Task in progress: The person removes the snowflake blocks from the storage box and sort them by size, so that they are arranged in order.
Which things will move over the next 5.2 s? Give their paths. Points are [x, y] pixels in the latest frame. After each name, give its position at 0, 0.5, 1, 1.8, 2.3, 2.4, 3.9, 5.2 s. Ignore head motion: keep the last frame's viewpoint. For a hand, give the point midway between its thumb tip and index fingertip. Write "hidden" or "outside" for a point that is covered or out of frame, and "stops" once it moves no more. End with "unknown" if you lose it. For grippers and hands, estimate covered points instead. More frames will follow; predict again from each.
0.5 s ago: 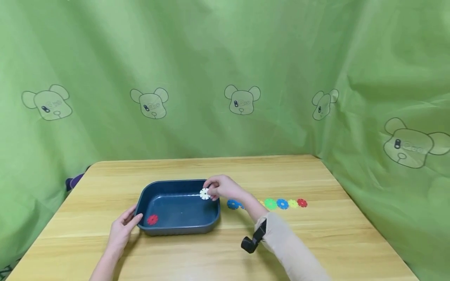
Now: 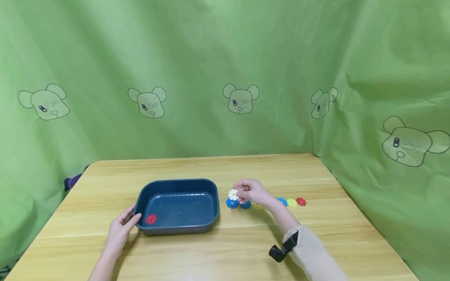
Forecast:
white snowflake block: [233, 194] [270, 200] [298, 200] [312, 200] stops
right hand: [246, 192] [283, 196] [310, 197] [326, 198] [326, 199] [327, 199] [249, 180] [169, 203]

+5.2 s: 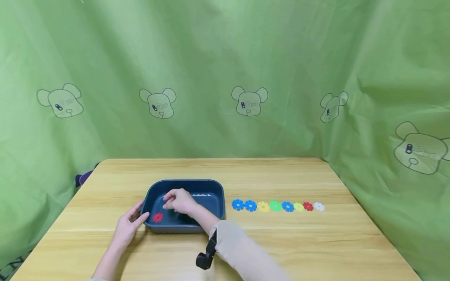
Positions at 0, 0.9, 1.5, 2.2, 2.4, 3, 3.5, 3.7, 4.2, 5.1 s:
pinkish-red snowflake block: [158, 217] [157, 218] [162, 213] [184, 203] [191, 201] [223, 187] [262, 187] [278, 190] [312, 195] [329, 206]
right hand: [176, 203] [170, 214] [177, 211] [198, 200] [205, 197] [236, 184] [275, 185] [292, 187] [326, 191] [343, 203]

